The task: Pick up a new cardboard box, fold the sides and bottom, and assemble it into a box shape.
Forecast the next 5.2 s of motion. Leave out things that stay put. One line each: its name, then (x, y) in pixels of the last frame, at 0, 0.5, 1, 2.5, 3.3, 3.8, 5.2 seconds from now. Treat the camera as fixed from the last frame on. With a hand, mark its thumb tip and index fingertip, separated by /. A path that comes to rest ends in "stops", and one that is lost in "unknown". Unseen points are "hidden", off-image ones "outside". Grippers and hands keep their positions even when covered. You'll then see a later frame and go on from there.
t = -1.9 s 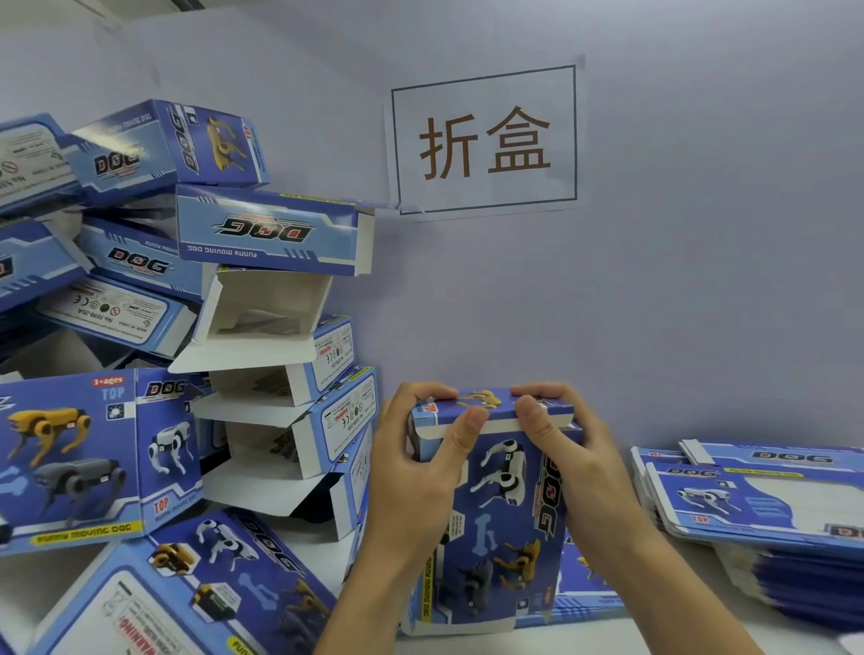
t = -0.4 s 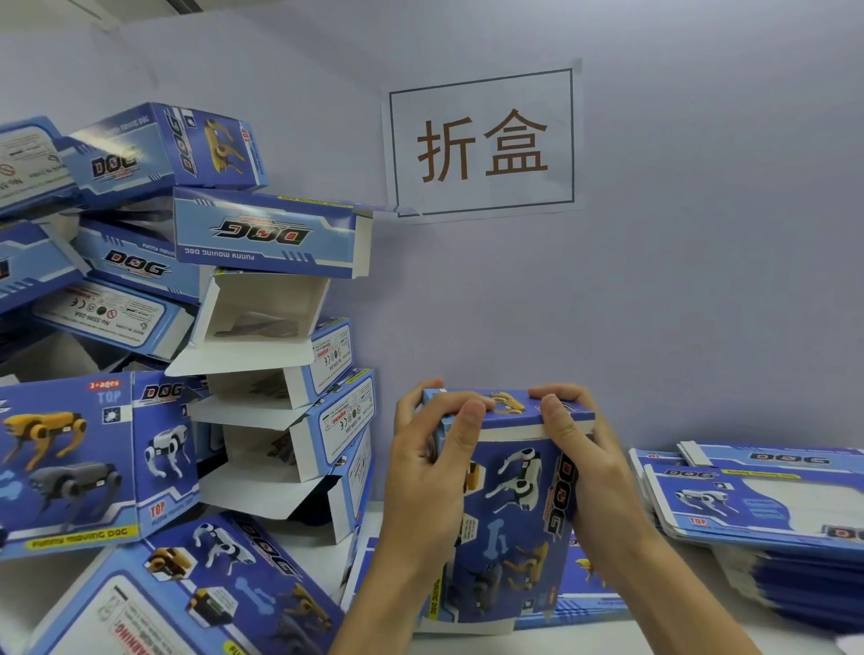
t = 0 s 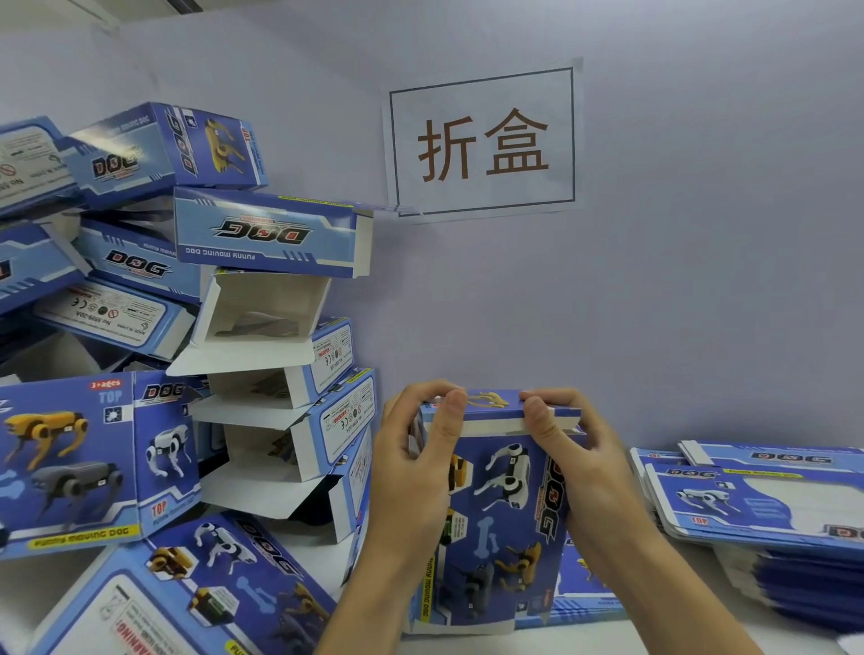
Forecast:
blue robot dog cardboard box: (497, 513) (500, 513) (501, 514) (498, 505) (507, 502) (497, 510) (476, 532)
left hand: (462, 397)/(467, 394) (466, 413)/(476, 397) (469, 387)/(485, 410) (493, 426)/(491, 412) (514, 434)/(504, 414) (505, 461)/(464, 365) (428, 415)/(382, 372)
right hand: (528, 402)/(523, 402) (536, 417)/(527, 411) (530, 421)/(525, 410) (525, 441)/(520, 413) (534, 434)/(535, 422) (514, 432)/(513, 389) (521, 494)/(510, 412)

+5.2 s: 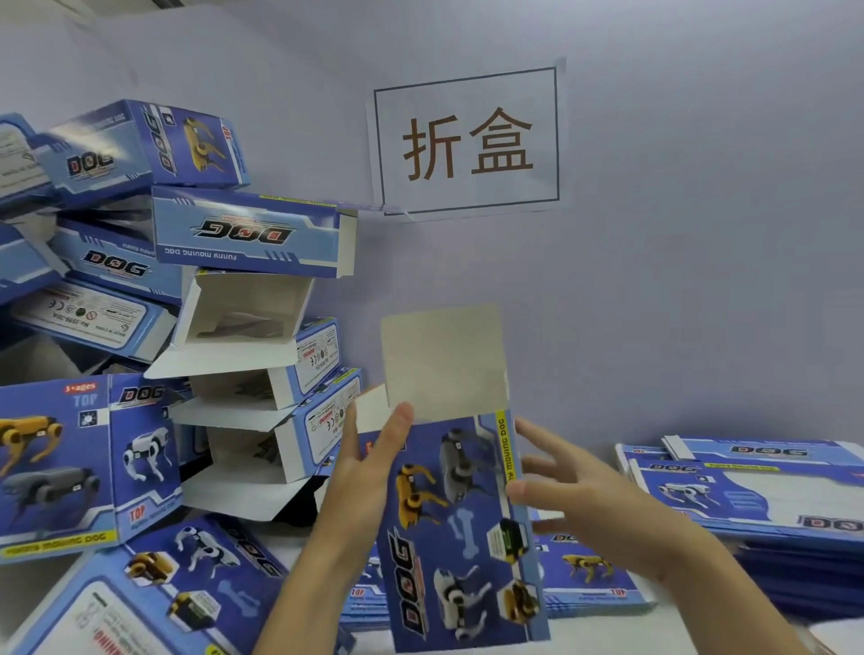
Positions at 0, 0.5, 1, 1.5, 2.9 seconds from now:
blue robot dog cardboard box: (459, 529) (473, 528) (478, 557) (479, 568) (514, 536)
left hand: (410, 415)/(366, 372) (454, 425)/(421, 380) (418, 444)/(437, 455) (423, 461)/(408, 425) (416, 394)/(433, 400)
right hand: (502, 491)/(494, 410) (530, 411)/(513, 382) (538, 428)/(498, 415) (514, 465)/(511, 427) (560, 430)/(534, 405)

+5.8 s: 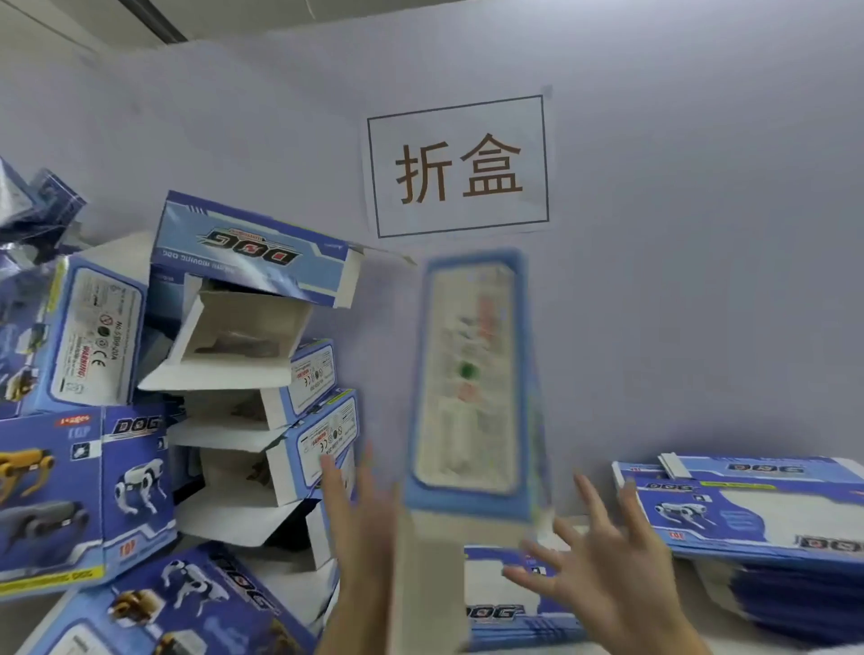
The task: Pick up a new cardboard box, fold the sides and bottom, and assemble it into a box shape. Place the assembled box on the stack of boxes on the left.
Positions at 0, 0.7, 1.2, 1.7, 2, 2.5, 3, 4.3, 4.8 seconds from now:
blue robot dog cardboard box: hidden (527, 479) (557, 392) (195, 87) (165, 125) (114, 187) stops
blue DOG box with open flap: (254, 251) (254, 251) (254, 251) (254, 251) (254, 251) (254, 251) (254, 251) (206, 246) (220, 255)

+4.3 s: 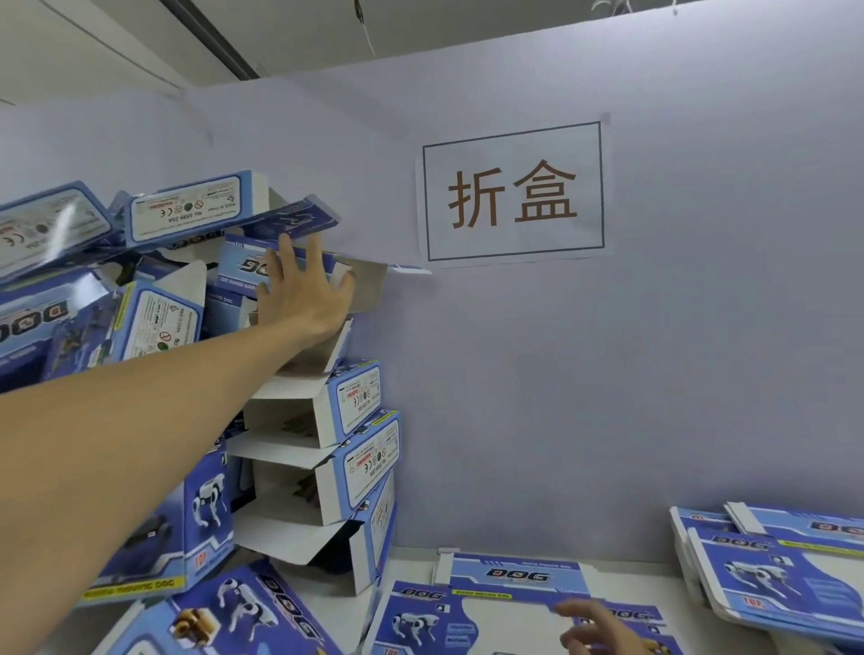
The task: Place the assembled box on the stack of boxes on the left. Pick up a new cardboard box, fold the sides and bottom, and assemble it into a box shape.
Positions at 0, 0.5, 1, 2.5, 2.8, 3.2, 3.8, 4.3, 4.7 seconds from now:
blue robot dog cardboard box: (513, 621) (513, 621) (528, 626) (555, 516) (543, 529) (526, 515) (526, 510) (555, 536) (555, 535)
left hand: (345, 270)/(312, 236) (531, 348)/(533, 316) (531, 595)/(533, 577) (537, 512)/(487, 470) (566, 533)/(522, 475) (508, 499)/(470, 455) (525, 500)/(477, 444) (506, 481)/(491, 447) (557, 502)/(486, 438)

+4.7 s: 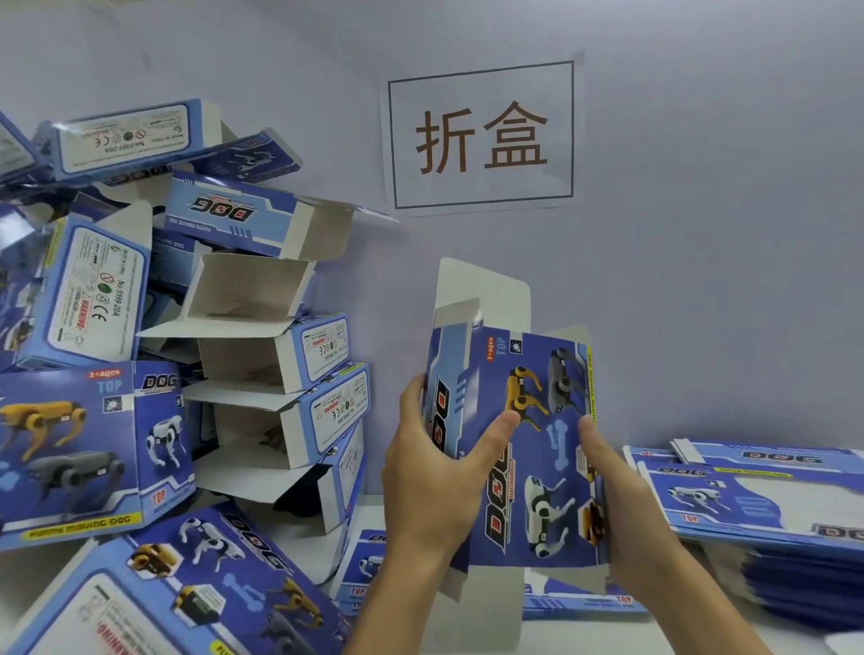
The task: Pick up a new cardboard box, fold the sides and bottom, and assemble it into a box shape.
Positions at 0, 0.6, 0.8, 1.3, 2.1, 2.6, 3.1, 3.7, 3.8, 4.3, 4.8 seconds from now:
blue robot dog cardboard box: (516, 448) (499, 458) (491, 471) (487, 488) (506, 501) (494, 506) (493, 508) (492, 516) (494, 516) (491, 519) (479, 513)
left hand: (519, 422)/(452, 371) (482, 397)/(461, 372) (456, 392)/(444, 376) (430, 385)/(416, 349) (479, 381)/(476, 387) (423, 371)/(450, 389) (426, 383)/(457, 387) (436, 391)/(440, 366) (437, 387)/(417, 340) (432, 385)/(436, 344) (393, 362)/(431, 355)
right hand: (572, 425)/(524, 440) (551, 420)/(513, 428) (540, 429)/(531, 458) (533, 434)/(531, 403) (537, 409)/(546, 359) (527, 414)/(526, 361) (541, 403)/(526, 386) (537, 397)/(533, 410) (542, 401)/(536, 391) (533, 409)/(528, 353) (560, 383)/(531, 351)

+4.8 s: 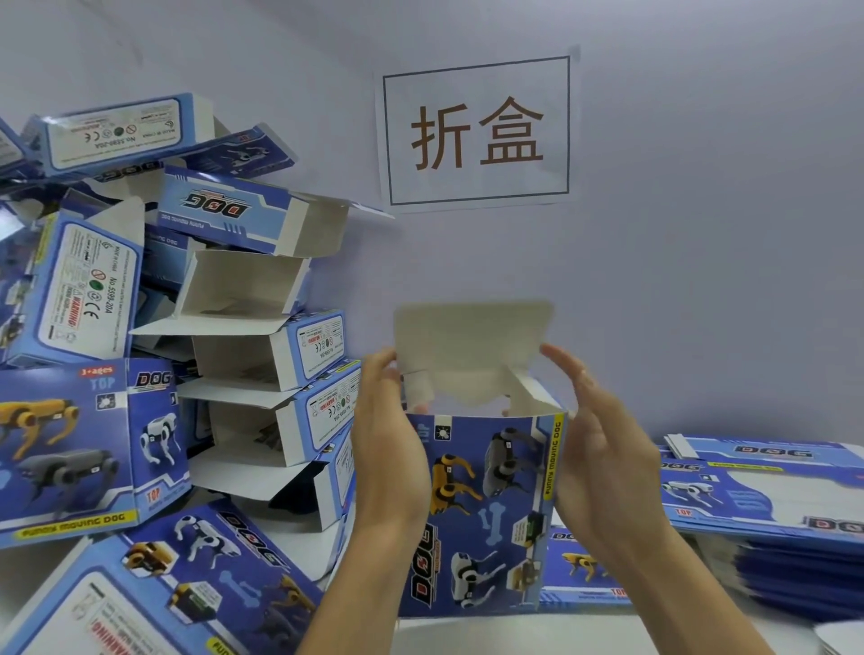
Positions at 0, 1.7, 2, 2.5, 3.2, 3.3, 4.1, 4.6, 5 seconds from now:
blue robot dog cardboard box: (475, 508) (480, 582) (489, 585) (480, 589) (518, 532) (518, 532) (505, 477) (492, 503) (487, 520)
left hand: (390, 358)/(428, 351) (469, 432)/(467, 431) (463, 446)/(467, 424) (461, 447)/(465, 423) (463, 418)/(496, 446) (472, 419)/(480, 453) (486, 392)/(452, 334) (435, 344)/(445, 378) (430, 379)/(435, 386)
right hand: (555, 378)/(527, 347) (518, 436)/(509, 426) (514, 440)/(508, 420) (517, 441)/(513, 429) (636, 395)/(637, 386) (641, 391)/(640, 383) (551, 363)/(544, 340) (530, 391)/(516, 372) (530, 395)/(528, 409)

